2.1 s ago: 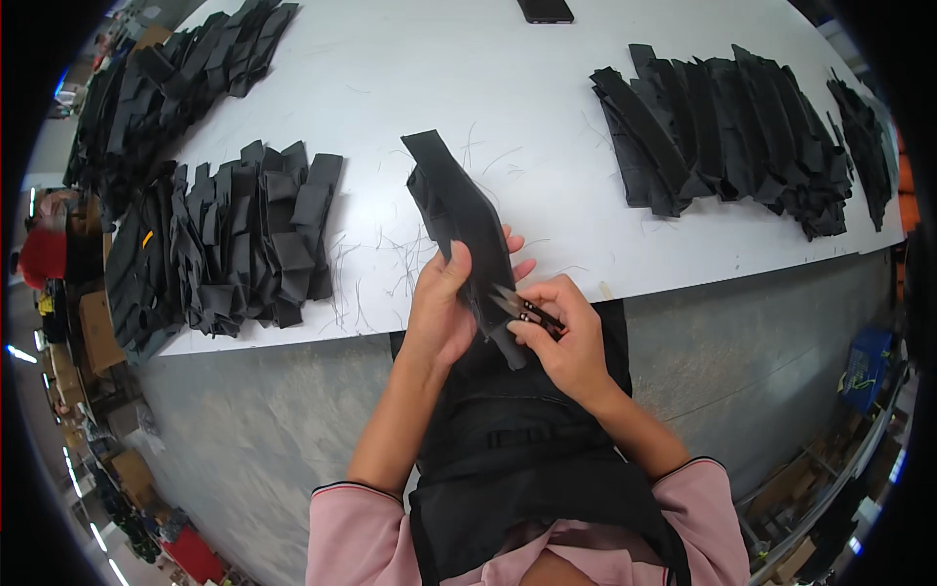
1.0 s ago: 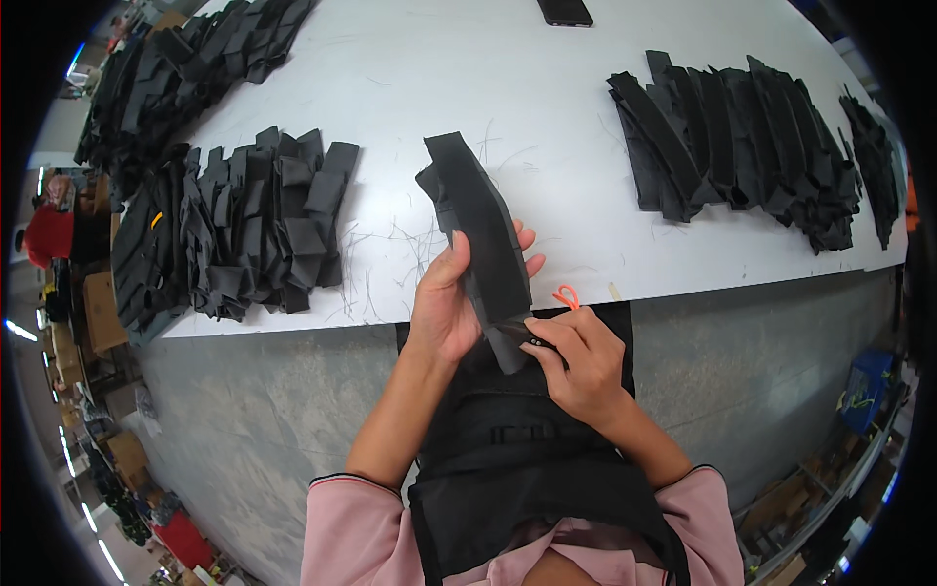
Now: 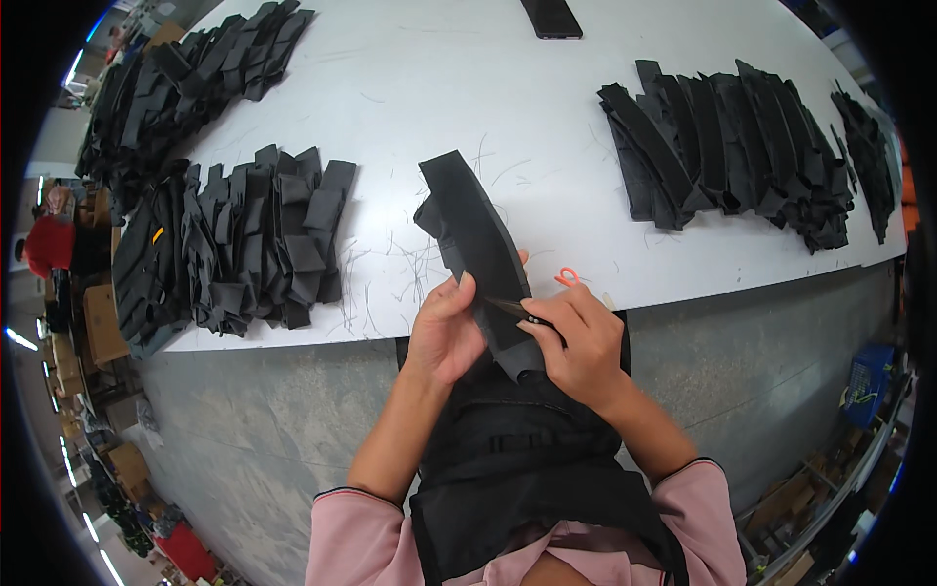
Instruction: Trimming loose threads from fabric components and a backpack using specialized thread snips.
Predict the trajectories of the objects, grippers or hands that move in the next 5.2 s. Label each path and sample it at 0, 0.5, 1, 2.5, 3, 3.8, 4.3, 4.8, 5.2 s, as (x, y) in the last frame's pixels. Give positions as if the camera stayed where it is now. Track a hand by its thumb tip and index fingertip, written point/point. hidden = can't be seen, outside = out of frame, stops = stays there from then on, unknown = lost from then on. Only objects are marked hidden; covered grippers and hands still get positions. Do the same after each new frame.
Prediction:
black fabric strip: (480, 256) (489, 260) (486, 262) (440, 240) (397, 188) (301, 190) (224, 258) (198, 275) (222, 304)
thread snips with orange cord: (524, 314) (556, 312) (559, 311) (483, 280) (398, 244) (240, 226) (238, 283) (242, 276) (334, 338)
left hand: (465, 273)/(502, 249) (461, 261)/(494, 254) (462, 260)/(494, 257) (445, 243)/(447, 265) (407, 190)/(401, 214) (276, 182)/(321, 193) (207, 244)/(240, 249) (172, 258)/(224, 264) (199, 291)/(238, 304)
right hand: (529, 322)/(534, 305) (554, 319)/(563, 299) (557, 318)/(569, 300) (478, 289)/(483, 268) (415, 255)/(401, 228) (229, 240)/(238, 206) (217, 278)/(235, 258) (220, 268)/(228, 300) (303, 315)/(307, 322)

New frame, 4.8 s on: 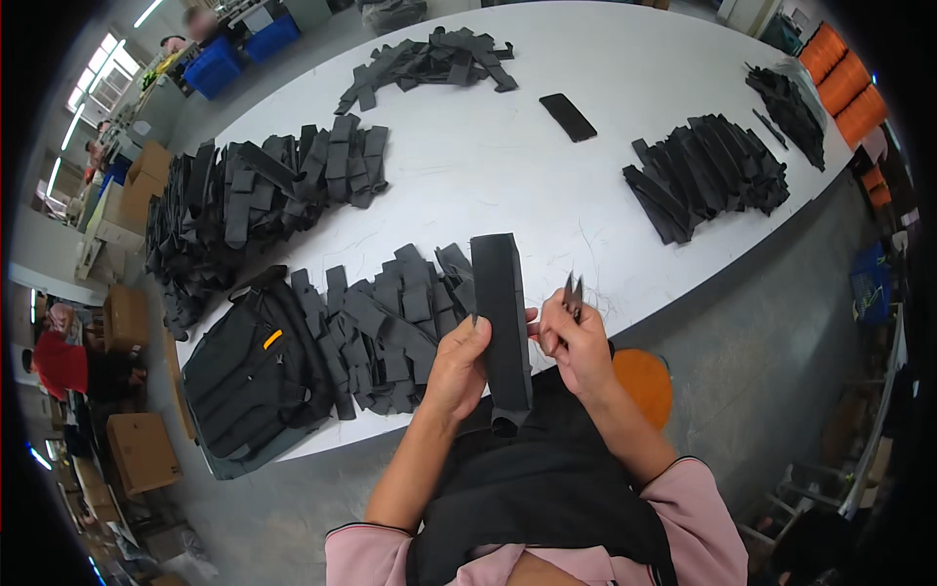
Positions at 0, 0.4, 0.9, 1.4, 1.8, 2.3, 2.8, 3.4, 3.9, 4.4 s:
black fabric strip: (501, 322) (513, 343) (583, 402) (621, 495) (591, 527) (518, 545) (528, 553) (555, 544) (615, 522) (631, 532)
thread snips with orange cord: (571, 303) (619, 322) (627, 392) (668, 483) (623, 512) (550, 537) (553, 545) (606, 520) (650, 471) (651, 493)
left hand: (481, 312)/(514, 313) (490, 339)/(522, 340) (571, 393)/(589, 389) (616, 492)/(627, 482) (591, 521)/(605, 506) (510, 544)/(530, 527) (524, 549)/(542, 537) (552, 546)/(563, 527) (608, 528)/(605, 492) (622, 540)/(620, 497)
right hand: (542, 306)/(547, 326) (600, 317)/(592, 326) (624, 397)/(634, 382) (660, 484)/(670, 476) (623, 514)/(630, 506) (550, 538)/(550, 535) (554, 548)/(558, 542) (595, 525)/(604, 513) (634, 488)/(630, 464) (648, 498)/(651, 489)

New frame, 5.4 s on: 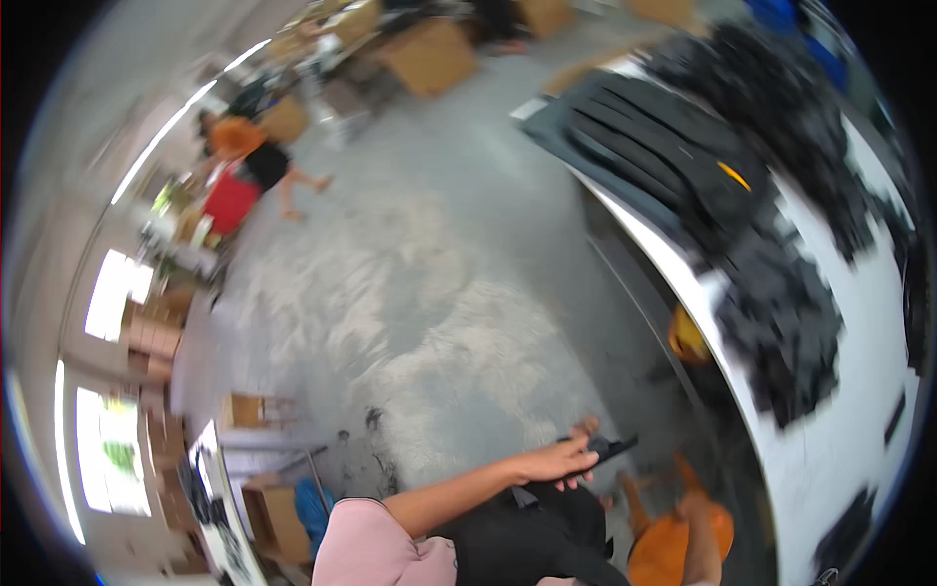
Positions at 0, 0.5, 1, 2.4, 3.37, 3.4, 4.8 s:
black fabric strip: (586, 459) (542, 395) (537, 341) (834, 519) (826, 517) stops
thread snips with orange cord: hidden hidden (662, 347) hidden (836, 534) (835, 534) (836, 545)
round orange wooden stool: (679, 545) (667, 468) (668, 410) (730, 453) stops
left hand: (595, 456)/(593, 461) (540, 379)/(538, 360) (534, 351)/(539, 328) (812, 543)/(841, 516) (829, 523)/(824, 519) stops
right hand: (675, 501)/(683, 503) (666, 442)/(670, 429) (650, 356)/(654, 350) unknown

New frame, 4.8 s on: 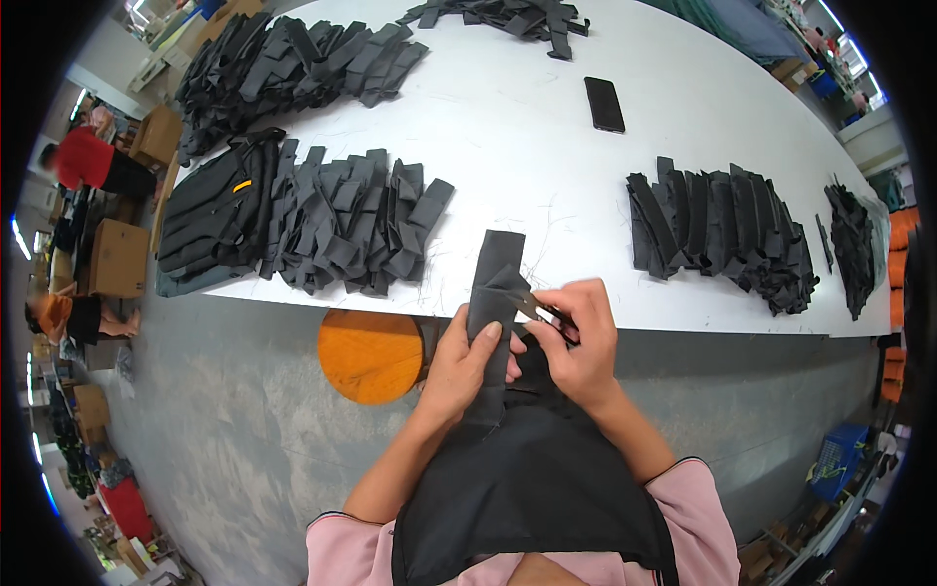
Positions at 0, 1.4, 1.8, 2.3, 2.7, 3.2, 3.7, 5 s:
black fabric strip: (493, 314) (486, 310) (487, 311) (473, 303) (473, 301) (482, 303) (489, 307) (504, 326)
thread snips with orange cord: (543, 312) (514, 331) (557, 325) (538, 325) (521, 336) (530, 333) (527, 338) (519, 350)
left hand: (497, 320)/(504, 313) (478, 316)/(491, 310) (479, 321)/(489, 308) (468, 312)/(478, 301) (467, 315)/(469, 297) (471, 315)/(484, 310) (484, 321)/(484, 316) (499, 352)/(494, 340)
right hand: (528, 314)/(534, 293) (498, 328)/(498, 316) (526, 323)/(529, 310) (524, 333)/(534, 305) (515, 347)/(523, 323) (525, 340)/(529, 322) (522, 349)/(522, 325) (529, 354)/(519, 338)

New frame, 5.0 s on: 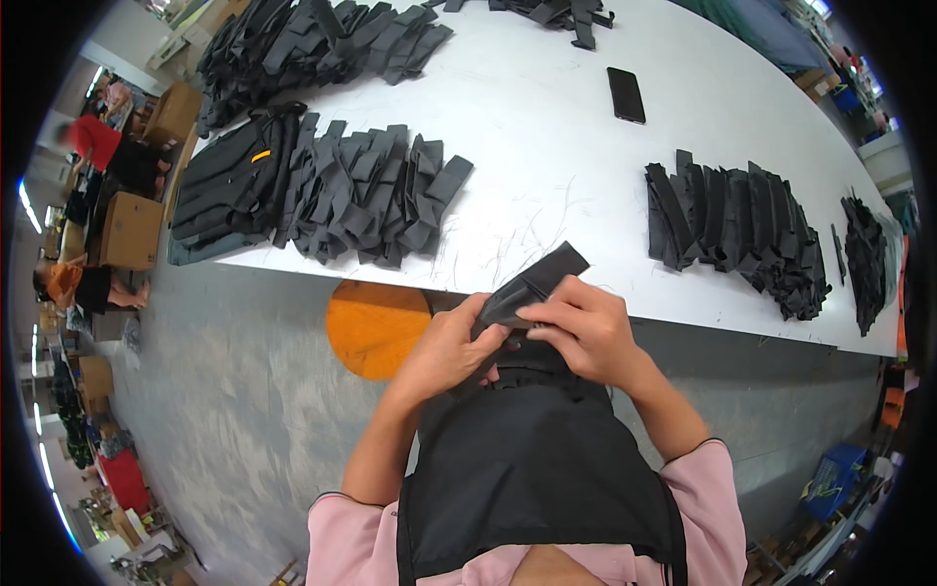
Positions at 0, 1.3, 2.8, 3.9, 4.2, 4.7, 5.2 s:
black fabric strip: (515, 300) (520, 295) (459, 259) (458, 255) (453, 254) (453, 252) (456, 246)
thread snips with orange cord: (530, 324) (563, 285) (551, 311) (523, 341) (530, 344) (512, 339) (519, 337)
left hand: (509, 326)/(505, 315) (517, 317)/(507, 287) (450, 253)/(469, 257) (442, 227)/(468, 234) (429, 229)/(455, 234) (427, 227)/(462, 231) (428, 222)/(475, 230)
right hand: (540, 328)/(530, 310) (561, 290)/(566, 269) (545, 322)/(546, 301) (529, 345)/(525, 328) (524, 349)/(527, 328) (520, 345)/(518, 328) (518, 342)/(521, 325)

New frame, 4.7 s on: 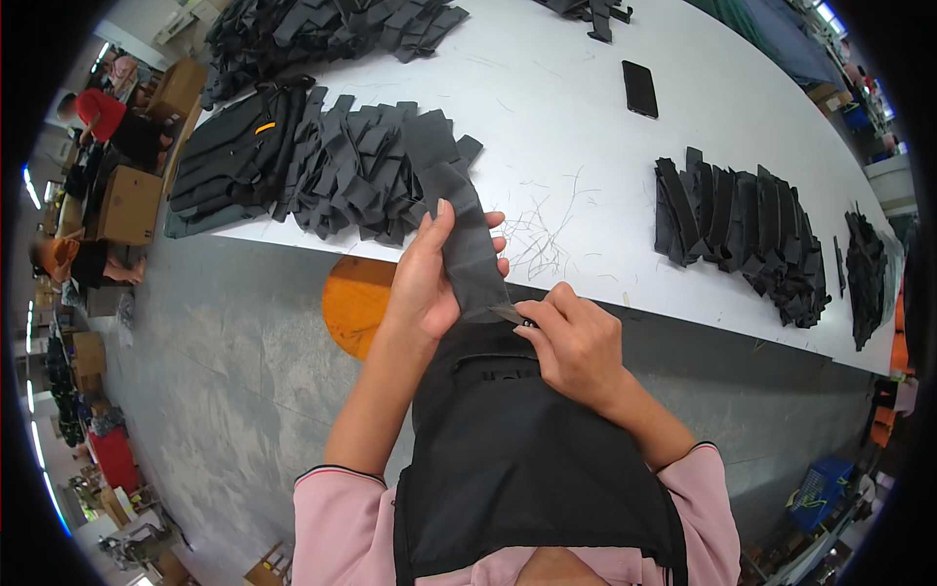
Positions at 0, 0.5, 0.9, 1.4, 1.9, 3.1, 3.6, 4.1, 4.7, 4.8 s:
black fabric strip: (463, 227) (466, 221) (463, 217) (458, 222) (453, 231) (457, 229) (441, 241) (448, 242) (456, 223) (462, 221)
thread snips with orange cord: (520, 319) (527, 318) (503, 322) (494, 322) (507, 334) (506, 345) (541, 330) (527, 324) (496, 367) (493, 375)
left hand: (438, 199)/(473, 206) (438, 195)/(486, 206) (443, 198)/(474, 204) (445, 204)/(457, 206) (432, 212)/(453, 215) (442, 218)/(456, 219) (418, 219)/(449, 217) (414, 215)/(465, 215) (437, 192)/(457, 191) (448, 196)/(468, 194)
right hand: (527, 327)/(527, 309) (526, 323)/(530, 305) (507, 327)/(508, 308) (507, 335)/(502, 314) (512, 341)/(510, 321) (503, 353)/(507, 335) (534, 338)/(540, 319) (519, 336)/(523, 316) (509, 348)/(493, 344) (507, 363)/(493, 356)

